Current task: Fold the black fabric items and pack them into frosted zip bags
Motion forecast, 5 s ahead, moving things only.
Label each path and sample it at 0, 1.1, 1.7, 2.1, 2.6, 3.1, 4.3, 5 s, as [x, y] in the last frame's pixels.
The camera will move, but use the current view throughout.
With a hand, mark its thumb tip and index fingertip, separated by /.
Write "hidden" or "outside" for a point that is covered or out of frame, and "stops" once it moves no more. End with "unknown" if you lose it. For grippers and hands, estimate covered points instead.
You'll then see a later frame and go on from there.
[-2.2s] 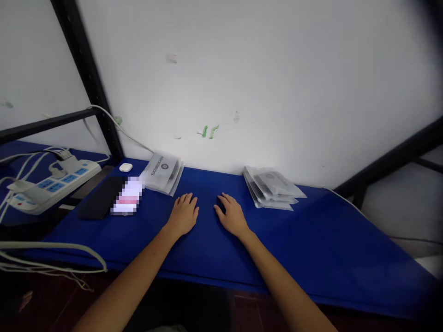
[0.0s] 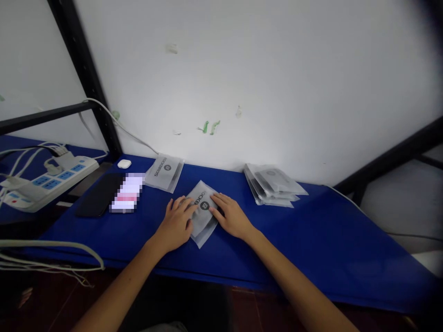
frosted ROCKBROS zip bag: [201, 212] [207, 210] [206, 207] [209, 205] [209, 201] [213, 201] [214, 202] [216, 206]
left hand: [188, 219]/[199, 207] [213, 231]/[212, 205] [215, 223]/[222, 219] [216, 219]/[223, 217] [234, 222]/[232, 222] [223, 218]/[220, 220] [203, 215]/[203, 216] [189, 221]/[189, 219]
right hand: [211, 208]/[210, 197] [235, 232]/[228, 221] [237, 225]/[231, 223] [238, 222]/[234, 222] [242, 222]/[234, 221] [246, 222]/[237, 222] [243, 221]/[237, 222] [243, 223]/[242, 223]

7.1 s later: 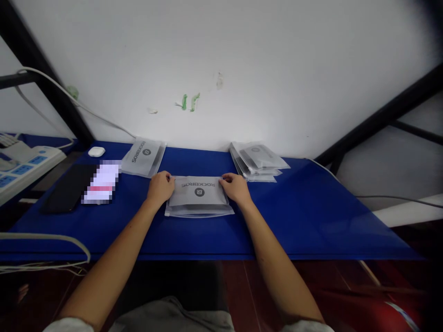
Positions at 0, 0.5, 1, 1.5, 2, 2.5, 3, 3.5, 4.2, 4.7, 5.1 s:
frosted ROCKBROS zip bag: [199, 196] [199, 195] [200, 190] [203, 178] [203, 168] [200, 176] [198, 203] [196, 203] [162, 222] [144, 229] [123, 221]
black fabric item: hidden hidden hidden [197, 201] [195, 194] [194, 187] stops
left hand: [173, 177]/[173, 178] [173, 177]/[175, 179] [174, 168]/[176, 170] [171, 152]/[175, 151] [167, 136]/[171, 135] [164, 142]/[160, 129] [171, 179]/[171, 174] [166, 179]/[168, 180] [192, 228]/[195, 206] [193, 233]/[192, 217] [170, 213]/[170, 201]
right hand: [220, 180]/[219, 177] [220, 178]/[219, 180] [226, 170]/[225, 174] [244, 162]/[244, 163] [253, 149]/[253, 149] [239, 146]/[237, 143] [221, 181]/[219, 175] [227, 179]/[224, 176] [224, 181]/[221, 180] [221, 183]/[218, 183] [219, 185]/[215, 184]

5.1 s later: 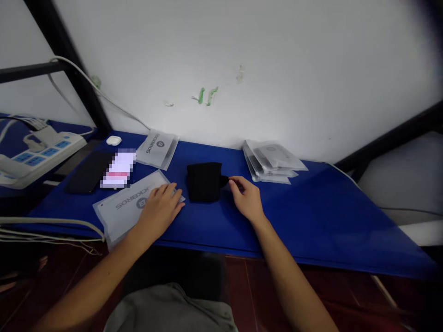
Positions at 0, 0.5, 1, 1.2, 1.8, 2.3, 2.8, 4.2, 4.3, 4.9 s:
frosted ROCKBROS zip bag: [137, 207] [128, 201] [127, 197] [129, 194] [137, 195] stops
black fabric item: [205, 182] [205, 182] [205, 182] [205, 182] [206, 180] [206, 180] [209, 183] [210, 193] [207, 194] [211, 186]
left hand: [181, 204]/[182, 193] [165, 197]/[166, 196] [163, 185]/[165, 185] [165, 181]/[166, 183] [207, 199]/[208, 181] [207, 194]/[205, 182] [200, 191]/[205, 183] [185, 176]/[195, 165] [184, 189]/[198, 178] [170, 182]/[176, 165]
right hand: [231, 181]/[227, 180] [228, 182]/[225, 181] [228, 182]/[225, 181] [228, 182]/[224, 181] [218, 191]/[214, 183] [220, 192]/[214, 185] [223, 189]/[219, 179] [236, 173]/[232, 168] [218, 191]/[218, 187] [246, 210]/[234, 211]

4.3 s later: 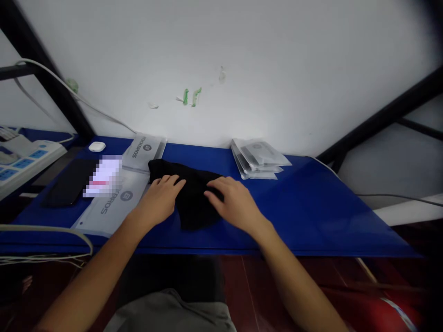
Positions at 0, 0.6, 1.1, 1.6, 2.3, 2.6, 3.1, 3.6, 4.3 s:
black fabric item: [196, 196] [201, 187] [199, 181] [198, 192] [195, 187] [194, 186] [196, 193] stops
left hand: [172, 193]/[187, 181] [158, 187]/[163, 169] [171, 178]/[176, 177] [177, 211]/[173, 199] [171, 192]/[168, 183] [171, 190]/[170, 189] [166, 193]/[162, 203] [183, 209]/[176, 188] [184, 206]/[178, 186]
right hand: [206, 192]/[206, 188] [236, 209]/[225, 211] [224, 203]/[220, 203] [222, 210]/[222, 201] [224, 196]/[220, 193] [211, 189]/[215, 192] [225, 213]/[228, 218] [203, 204]/[209, 186] [206, 205]/[211, 186]

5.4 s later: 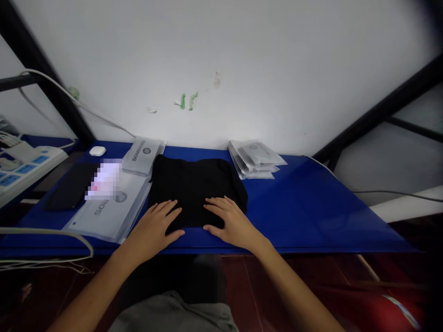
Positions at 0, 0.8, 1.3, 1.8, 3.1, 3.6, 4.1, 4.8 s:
left hand: [182, 228]/[182, 209] [154, 219]/[170, 208] [155, 221]/[166, 216] [164, 189]/[166, 177] [160, 205]/[173, 200] [154, 212]/[165, 210] [164, 176]/[165, 164] [182, 198]/[175, 181]
right hand: [206, 226]/[201, 207] [226, 216]/[208, 205] [227, 216]/[216, 212] [220, 191]/[216, 180] [232, 205]/[214, 196] [239, 213]/[223, 208] [230, 174]/[225, 166] [210, 196]/[209, 182]

